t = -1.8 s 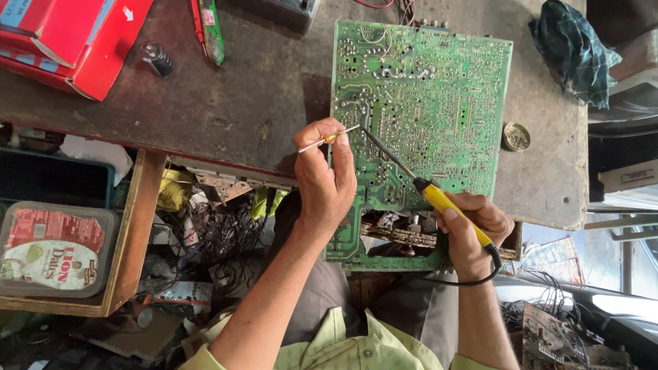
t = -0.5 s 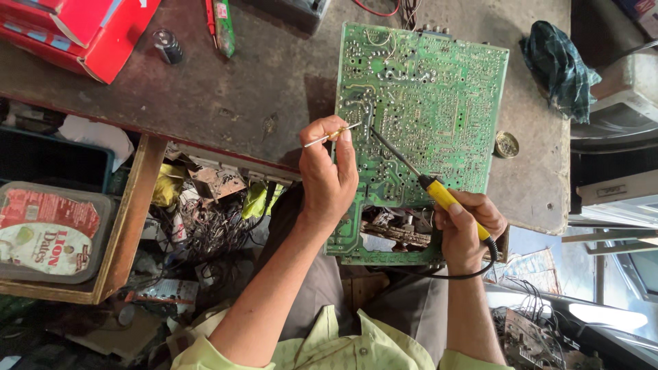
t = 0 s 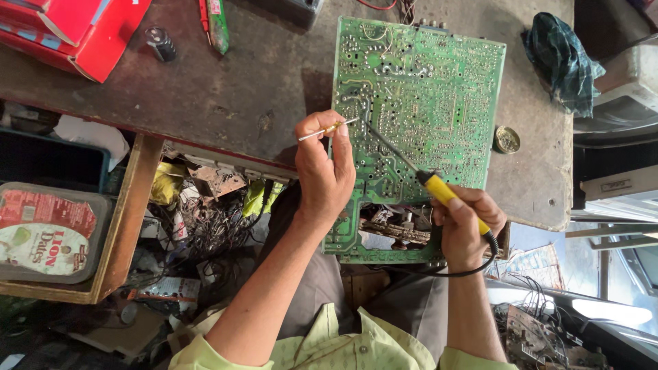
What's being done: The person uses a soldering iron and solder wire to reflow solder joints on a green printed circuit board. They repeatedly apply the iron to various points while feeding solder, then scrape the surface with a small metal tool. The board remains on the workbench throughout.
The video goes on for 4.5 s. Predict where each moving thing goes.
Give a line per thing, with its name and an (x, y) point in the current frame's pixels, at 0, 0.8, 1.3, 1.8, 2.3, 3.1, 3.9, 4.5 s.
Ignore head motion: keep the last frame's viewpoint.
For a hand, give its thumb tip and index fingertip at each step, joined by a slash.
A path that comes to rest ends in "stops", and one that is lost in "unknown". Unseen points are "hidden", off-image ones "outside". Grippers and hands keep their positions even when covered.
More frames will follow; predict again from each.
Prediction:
yellow-handled soldering iron: (429, 181) (437, 176) (432, 172) (431, 170) (431, 169) stops
right hand: (456, 199)/(451, 189) (464, 197)/(458, 190) (462, 190)/(456, 182) (458, 187)/(452, 180) (459, 187)/(454, 180) (458, 187)/(452, 180) (456, 184)/(450, 176) (455, 184)/(450, 176)

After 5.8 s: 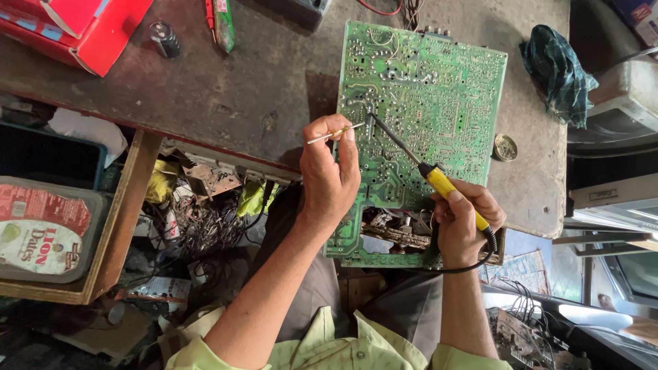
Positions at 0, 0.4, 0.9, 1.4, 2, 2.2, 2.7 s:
yellow-handled soldering iron: (430, 173) (429, 172) (436, 167) (477, 240) (513, 281) (501, 267) (502, 244)
left hand: (350, 132)/(340, 123) (352, 133)/(340, 124) (349, 132)/(338, 123) (350, 149)/(341, 141) (401, 250)/(395, 241) (391, 203)/(382, 195) unknown
right hand: (457, 192)/(449, 183) (456, 190)/(450, 182) (462, 189)/(454, 179) (490, 295)/(487, 260) (503, 341)/(513, 297) (473, 322)/(499, 297) (509, 309)/(498, 271)

